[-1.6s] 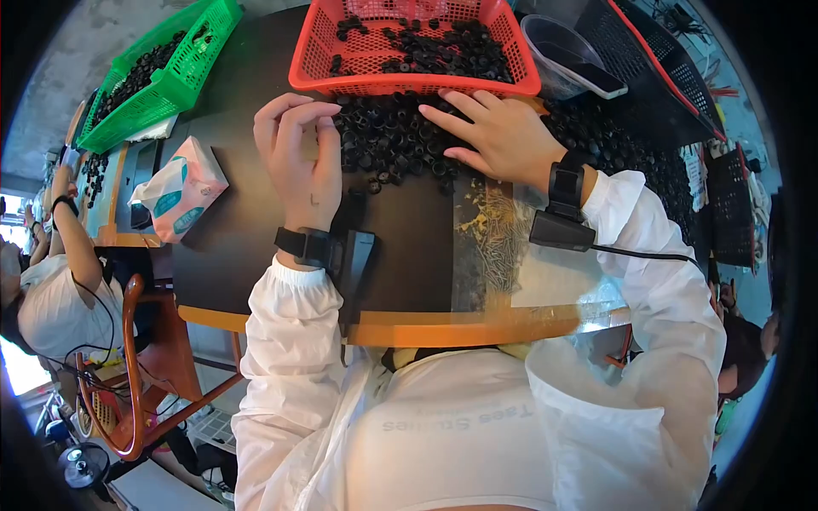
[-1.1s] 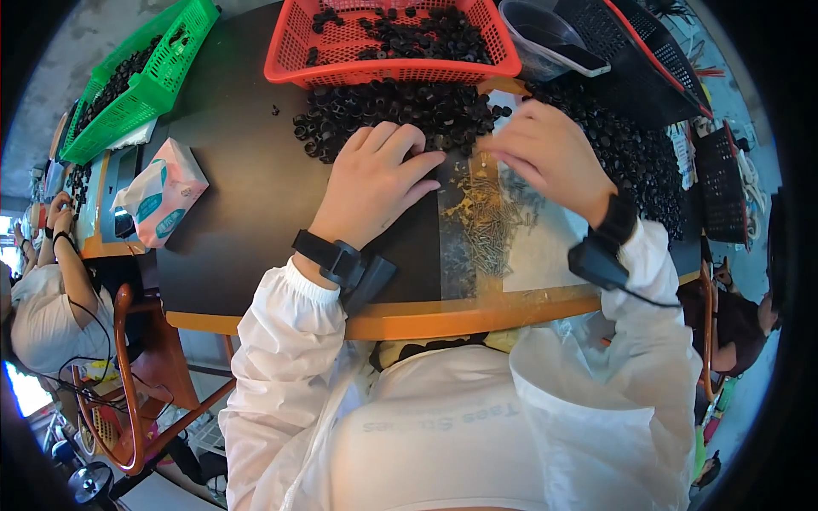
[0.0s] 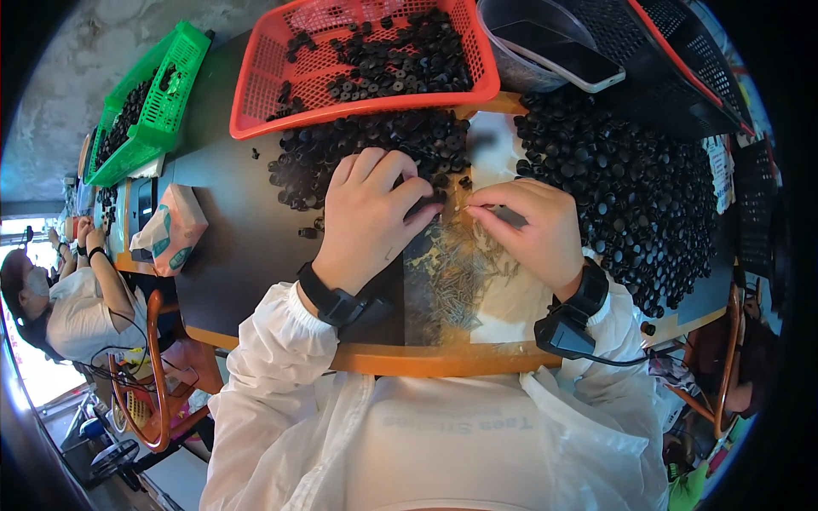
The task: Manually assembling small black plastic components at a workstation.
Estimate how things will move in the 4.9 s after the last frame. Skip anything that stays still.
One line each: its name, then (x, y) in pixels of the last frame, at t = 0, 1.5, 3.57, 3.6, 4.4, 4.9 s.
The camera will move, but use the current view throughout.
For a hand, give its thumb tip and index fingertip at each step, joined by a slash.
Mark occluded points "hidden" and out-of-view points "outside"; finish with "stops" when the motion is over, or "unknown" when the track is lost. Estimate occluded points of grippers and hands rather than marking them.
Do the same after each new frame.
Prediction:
black plastic wheel cap: (438, 197) (459, 215) (438, 225) (438, 227) (439, 234) (441, 237)
small metal pin: (465, 208) (471, 212) (447, 225) (447, 227) hidden hidden
left hand: (427, 210)/(423, 194) (458, 229)/(450, 203) (434, 244)/(431, 211) (431, 244)/(431, 213) (435, 251)/(431, 216) (441, 255)/(433, 221)
right hand: (477, 215)/(477, 202) (483, 219)/(479, 202) (461, 239)/(460, 214) (461, 239)/(460, 215) stops

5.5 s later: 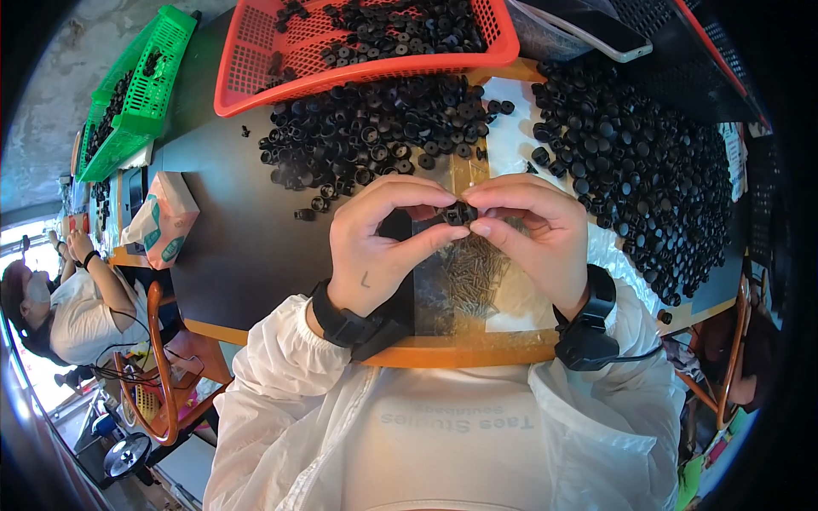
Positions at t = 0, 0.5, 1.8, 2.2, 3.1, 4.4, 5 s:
black plastic wheel cap: hidden hidden hidden hidden (486, 172) (476, 222) (484, 211)
left hand: (453, 239)/(440, 198) (453, 236)/(449, 203) (446, 250)/(441, 218) (441, 225)/(453, 215) (443, 229)/(444, 220) (457, 238)/(446, 203) (385, 172)/(380, 151)
right hand: (477, 228)/(472, 204) (471, 232)/(453, 207) (651, 149)/(660, 125) (687, 144)/(693, 122) (496, 187)/(485, 146) (481, 235)/(477, 210) (486, 230)/(484, 198)

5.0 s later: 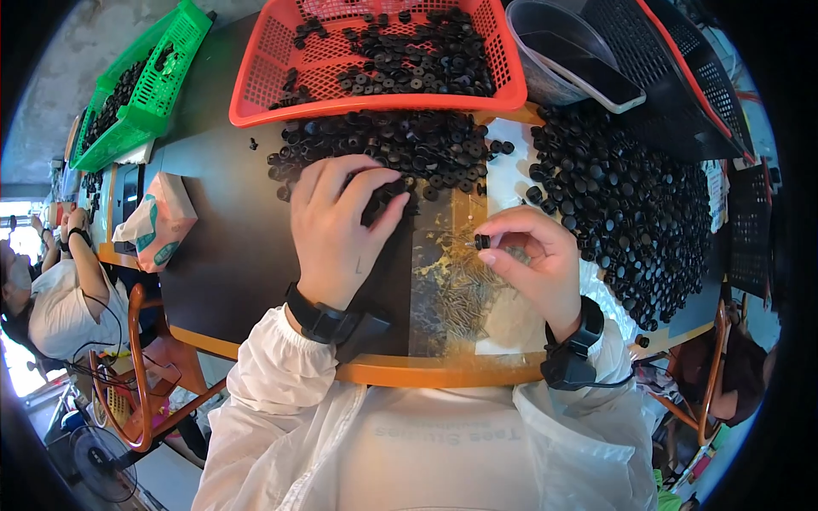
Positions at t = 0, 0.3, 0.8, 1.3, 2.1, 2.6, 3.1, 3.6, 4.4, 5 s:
black plastic wheel cap: (482, 241) (479, 243) (470, 251) (468, 253) (464, 261) (461, 270) (468, 303) (469, 288) (465, 309) (466, 299)
black plastic wheel cap: hidden (454, 240) (457, 249) (457, 251) (455, 256) (454, 264) (458, 297) (460, 288) (456, 311) (461, 300)
left hand: (391, 198)/(389, 178) (446, 252)/(458, 224) (442, 258)/(455, 228) (440, 258)/(455, 227) (443, 264)/(458, 232) (441, 268)/(466, 242) (461, 328)/(467, 288) (460, 305)/(464, 271) (464, 324)/(475, 288) (465, 320)/(471, 286)
right hand: (482, 259)/(482, 230) (476, 258)/(483, 229) (473, 264)/(484, 243) (470, 270)/(482, 247) (464, 280)/(468, 255) (458, 291)/(454, 251) (468, 316)/(447, 285) (475, 304)/(445, 280) (460, 330)/(446, 300) (463, 302)/(448, 285)

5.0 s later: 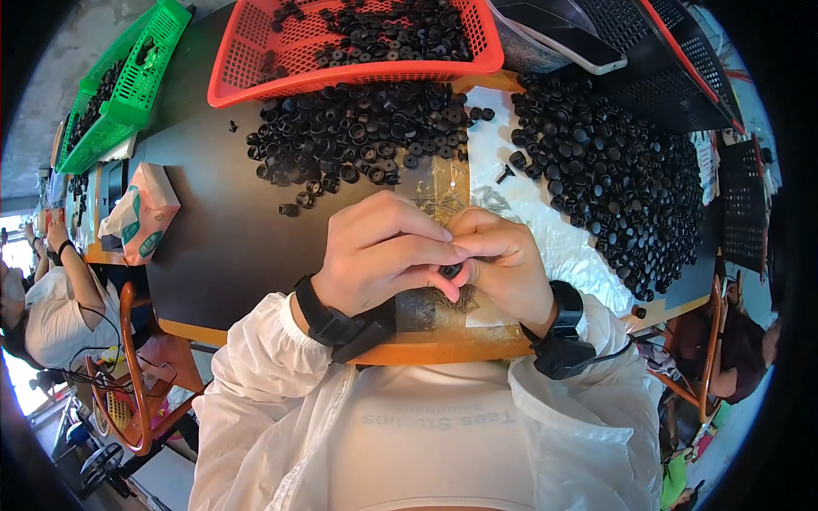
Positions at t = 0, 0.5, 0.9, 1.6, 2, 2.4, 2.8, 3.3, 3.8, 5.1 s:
black plastic wheel cap: hidden hidden hidden (473, 191) (459, 215) (460, 217) (459, 217) (453, 210) (453, 226) (461, 216)
left hand: (451, 292)/(455, 254) (439, 292)/(445, 252) (430, 280)/(435, 256) (427, 230)/(432, 217) (423, 217)/(424, 205) (428, 224)/(430, 211) (431, 228)/(433, 215) (432, 225)/(434, 212) (431, 235)/(439, 217) (364, 187)/(360, 180)
right hand: (449, 274)/(432, 257) (631, 143)/(637, 113) (508, 140)/(501, 116) (481, 207)/(460, 180) (465, 227)/(452, 201) (465, 231)/(459, 205) (464, 232)/(456, 206) (459, 227)/(454, 201) (460, 237)/(448, 212) (468, 233)/(466, 205)

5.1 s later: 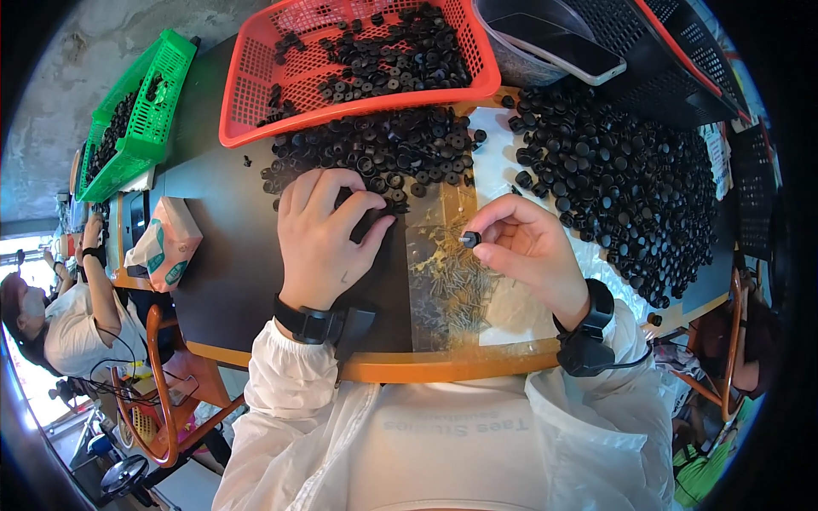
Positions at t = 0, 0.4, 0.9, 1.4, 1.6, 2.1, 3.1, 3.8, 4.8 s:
black plastic wheel cap: (470, 239) (470, 248) (462, 254) (457, 258) (455, 260) (461, 265) (462, 283) (464, 288) hidden
black plastic wheel cap: hidden (442, 241) (447, 257) (442, 259) (443, 262) (449, 267) (452, 281) (458, 289) hidden
left hand: (377, 214)/(372, 208) (437, 251)/(433, 233) (449, 277)/(442, 238) (450, 279)/(441, 243) (454, 280)/(442, 245) (457, 281)/(447, 249) (456, 300)/(452, 263) (466, 310)/(466, 272) (438, 250)/(448, 240)
right hand: (478, 255)/(475, 228) (474, 264)/(470, 235) (467, 267)/(464, 244) (463, 271)/(459, 247) (462, 271)/(463, 247) (466, 274)/(467, 253) (465, 295)/(452, 268) (472, 292)/(458, 275) (477, 178)/(473, 160)

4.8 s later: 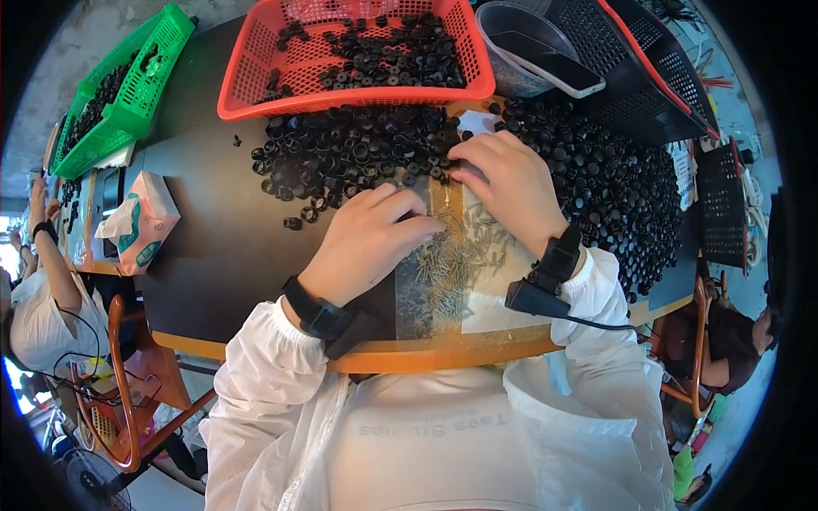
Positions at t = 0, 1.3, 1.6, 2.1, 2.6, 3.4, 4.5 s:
black plastic wheel cap: (451, 165) (457, 225) (455, 228) (455, 229) (454, 238) (467, 215) (469, 214)
small metal pin: hidden (443, 223) (445, 230) (444, 224) (447, 238) (457, 215) (458, 213)
left hand: (422, 241)/(433, 231) (427, 232)/(438, 213) (434, 238)/(439, 219) (425, 238)/(428, 222) (432, 246)/(427, 234) (380, 184)/(378, 167) (433, 229)/(440, 203)
right hand: (462, 175)/(460, 158) (460, 237)/(453, 209) (459, 240)/(451, 215) (459, 241)/(451, 216) (458, 250)/(448, 227) (470, 223)/(464, 204) (472, 225)/(470, 203)

